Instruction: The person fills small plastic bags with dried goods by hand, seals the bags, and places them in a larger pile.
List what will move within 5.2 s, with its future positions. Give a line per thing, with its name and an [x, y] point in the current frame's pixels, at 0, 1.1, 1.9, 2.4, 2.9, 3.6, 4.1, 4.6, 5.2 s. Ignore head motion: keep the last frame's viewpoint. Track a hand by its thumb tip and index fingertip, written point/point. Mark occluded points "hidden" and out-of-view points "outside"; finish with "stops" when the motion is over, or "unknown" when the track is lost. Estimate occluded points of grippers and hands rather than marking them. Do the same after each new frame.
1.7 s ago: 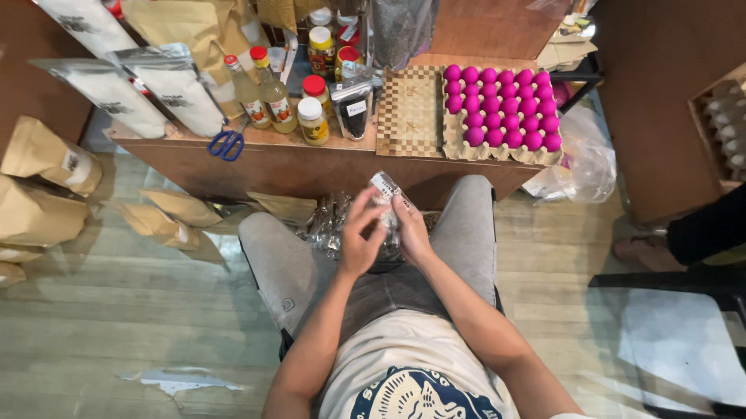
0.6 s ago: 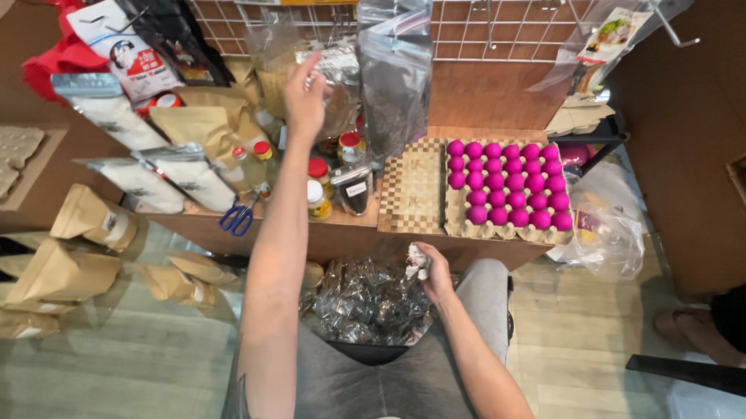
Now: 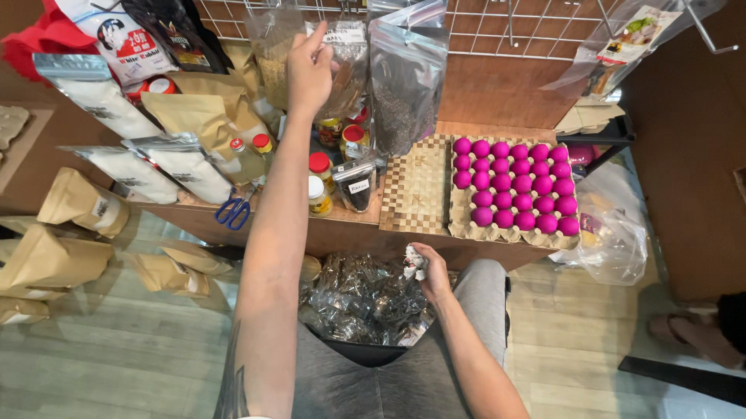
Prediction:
crumpled white wiping cloth: [415, 263] [413, 268] [417, 259] [411, 266] hidden hidden hidden [403, 288] [383, 296]
labeled clear pouch of beige powder: hidden hidden [402, 331] [402, 331] [404, 327] hidden hidden [384, 275] [349, 271]
labeled clear pouch of beige powder: hidden hidden hidden hidden hidden hidden hidden [362, 291] [329, 316]
left hand: [330, 47]/[324, 17] [308, 172]/[310, 159] [294, 267]/[297, 266] [370, 292]/[373, 282] [364, 297]/[368, 289] [371, 310]/[374, 298] [369, 299]/[372, 289] [357, 300]/[353, 302] [340, 319]/[335, 295]
right hand: [417, 254]/[412, 247] [417, 257]/[411, 253] [421, 264]/[417, 249] [413, 272]/[406, 263] [398, 326]/[400, 332] [411, 339]/[430, 334] [419, 327]/[434, 338] [377, 293]/[391, 290] [360, 292]/[371, 287]

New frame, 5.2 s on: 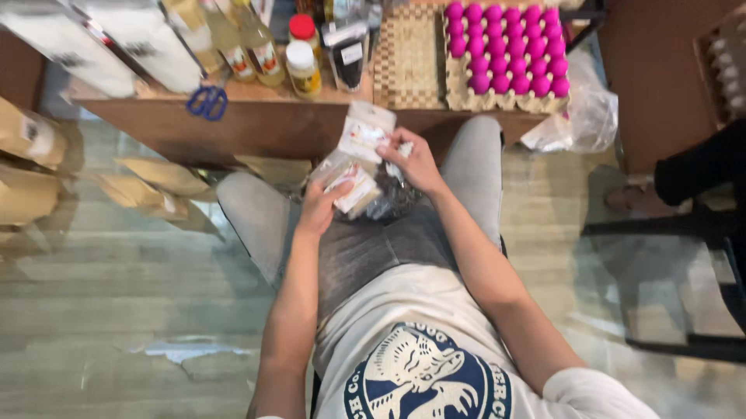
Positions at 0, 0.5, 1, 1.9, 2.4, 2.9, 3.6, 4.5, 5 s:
crumpled white wiping cloth: [400, 156] [414, 156] [398, 172] [365, 151] [344, 165] [339, 158] [336, 162] [336, 203] [336, 190]
labeled clear pouch of beige powder: [365, 133] [378, 148] [361, 162] [350, 160] [341, 159] [348, 168] [342, 166] [343, 178] [337, 170]
labeled clear pouch of beige powder: [347, 184] [327, 160] [365, 187] hidden hidden hidden hidden [326, 164] [321, 164]
left hand: [359, 184]/[350, 164] [339, 167]/[302, 142] [357, 167]/[365, 179] [351, 167]/[359, 164] [328, 166]/[345, 161] [338, 167]/[356, 180] [330, 167]/[345, 163] [331, 170]/[335, 164] [328, 161]/[330, 156]
right hand: [377, 154]/[387, 150] [387, 161]/[394, 158] [375, 172]/[378, 167] [374, 168]/[371, 140] [359, 188]/[336, 165] [355, 180]/[336, 157] [351, 184]/[336, 176] [345, 216]/[342, 219] [340, 199]/[334, 197]

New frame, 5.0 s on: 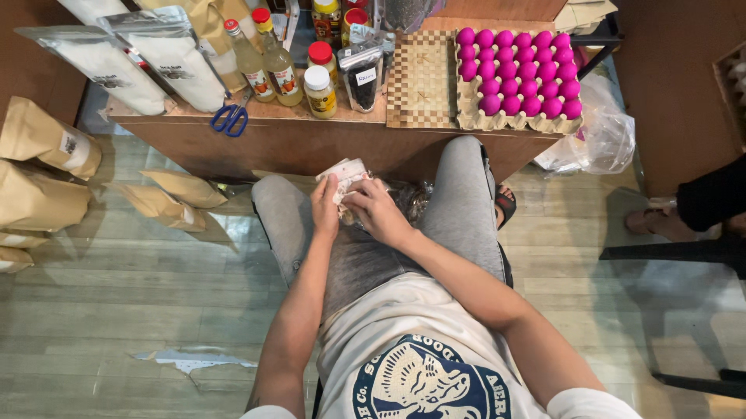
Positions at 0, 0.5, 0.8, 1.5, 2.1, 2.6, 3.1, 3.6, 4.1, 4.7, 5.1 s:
crumpled white wiping cloth: [345, 200] [373, 178] [379, 196] [386, 173] [354, 171] [357, 173] [374, 195] [379, 172] [391, 173] [374, 184] [398, 167]
labeled clear pouch of beige powder: [347, 182] [345, 191] [354, 194] [336, 202] [358, 213] [356, 211] [341, 191] [340, 187] [364, 183] stops
labeled clear pouch of beige powder: [332, 176] [341, 170] [346, 167] [364, 188] [367, 183] [363, 183] [359, 184] [367, 193] [369, 176] hidden hidden
left hand: [339, 173]/[341, 168] [325, 174]/[333, 165] [334, 173]/[336, 163] [323, 180]/[343, 168] [346, 178]/[364, 173] [343, 181]/[359, 172] [325, 174]/[347, 162] [327, 172]/[339, 166] [358, 184]/[344, 169] [348, 181]/[354, 169] [342, 178]/[364, 172]
right hand: [349, 210]/[344, 207] [378, 183]/[377, 172] [372, 184]/[365, 176] [372, 182]/[383, 171] [354, 192]/[350, 182] [358, 192]/[355, 188] [370, 197]/[367, 191] [382, 176]/[377, 169] [372, 181]/[378, 177] [362, 194]/[360, 195] [388, 182]/[399, 155]

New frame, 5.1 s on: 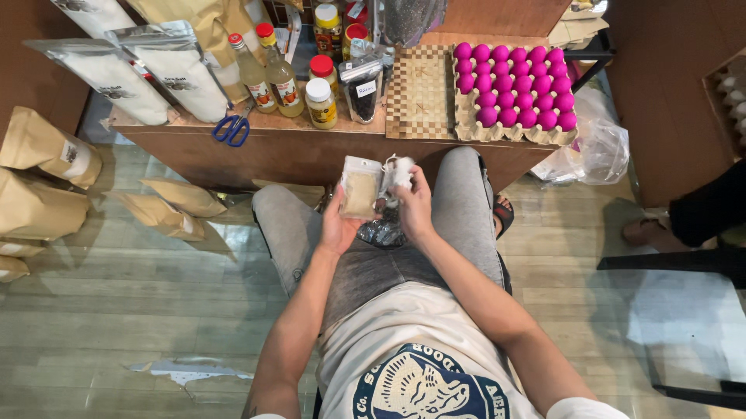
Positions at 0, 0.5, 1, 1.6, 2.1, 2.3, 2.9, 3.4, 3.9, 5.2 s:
crumpled white wiping cloth: [399, 177] [376, 169] [354, 195] [368, 174] [353, 211] [357, 207] [396, 185] [390, 194] [398, 177] [364, 216]
labeled clear pouch of beige powder: [360, 189] [356, 188] [361, 183] [366, 201] [359, 182] [351, 181] [343, 186] [352, 191] hidden [329, 174]
labeled clear pouch of beige powder: hidden hidden hidden hidden [345, 168] [336, 168] [374, 178] [367, 191] [360, 187] [350, 192]
left hand: [343, 187]/[364, 182] [343, 182]/[364, 178] [347, 185]/[363, 180] [362, 198]/[364, 178] [350, 187]/[347, 175] [341, 186]/[335, 167] [341, 185]/[336, 176] [353, 189]/[356, 180] [347, 186]/[351, 178] [327, 189]/[332, 177]
right hand: [388, 191]/[399, 166] [369, 190]/[363, 172] [353, 196]/[347, 190] [369, 185]/[369, 179] [358, 214]/[356, 212] [358, 211]/[356, 208] [387, 177]/[387, 175] [373, 189]/[374, 184] [391, 181]/[399, 176] [368, 228]/[361, 219]

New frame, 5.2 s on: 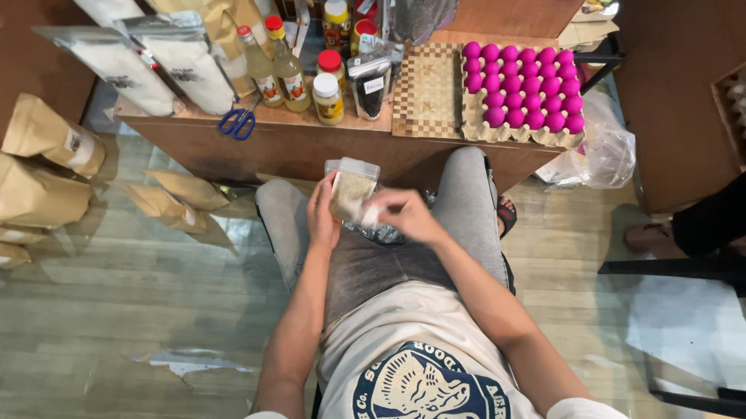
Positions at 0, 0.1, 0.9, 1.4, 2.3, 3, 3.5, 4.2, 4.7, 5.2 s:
crumpled white wiping cloth: [367, 214] [380, 204] [419, 197] [418, 194] [395, 195] hidden hidden hidden hidden hidden
labeled clear pouch of beige powder: [333, 171] [337, 172] [354, 151] [352, 151] [365, 179] [385, 201] [377, 88] outside outside outside
labeled clear pouch of beige powder: [354, 190] [355, 195] [387, 181] [388, 180] [376, 180] [375, 214] [374, 222] [391, 241] [373, 220] [358, 210]
left hand: [331, 186]/[337, 174] [334, 187]/[338, 175] [387, 207]/[356, 170] [388, 206]/[351, 165] [367, 182]/[373, 171] [366, 192]/[388, 207] [377, 207]/[384, 219] [388, 231]/[393, 242] [365, 213]/[375, 219] [350, 202]/[357, 208]
right hand: [371, 226]/[364, 217] [379, 210]/[376, 198] [422, 189]/[421, 193] [414, 192]/[409, 184] [373, 199]/[377, 191] [384, 189]/[377, 171] [385, 66]/[388, 71] outside outside [362, 194]/[358, 182]

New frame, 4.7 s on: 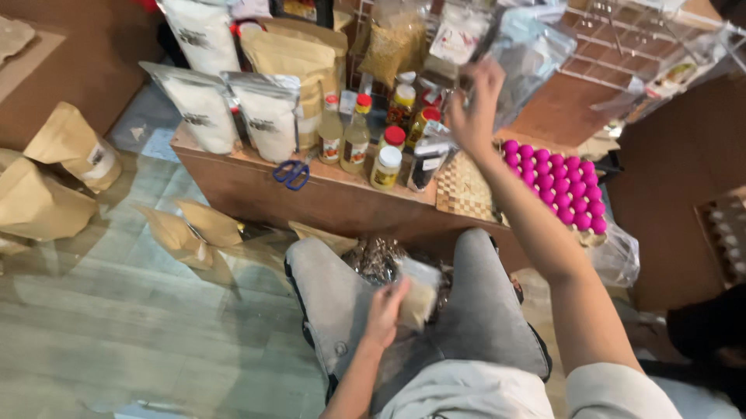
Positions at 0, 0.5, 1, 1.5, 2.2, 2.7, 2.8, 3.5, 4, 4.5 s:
crumpled white wiping cloth: hidden hidden hidden hidden hidden [392, 302] [404, 311] [378, 292] [374, 290] [382, 291]
labeled clear pouch of beige powder: [416, 293] [404, 281] [400, 281] [396, 277] [396, 273] [391, 266] [397, 281] [394, 258] [391, 258] [356, 157]
left hand: [412, 286]/[416, 291] [399, 272]/[401, 278] [397, 272]/[397, 278] [389, 272]/[392, 277] [388, 270]/[393, 275] [362, 269]/[399, 273] [379, 272]/[420, 274] [392, 271]/[387, 279] [383, 273]/[379, 274] [387, 274]/[387, 277]
right hand: [448, 88]/[458, 71] [413, 267]/[408, 254] [434, 163]/[431, 161] [395, 257]/[392, 254] [393, 257]/[392, 258] [392, 248]/[388, 252] [394, 253]/[388, 256] [400, 236]/[387, 236] [393, 240]/[392, 240] [367, 132]/[360, 138]

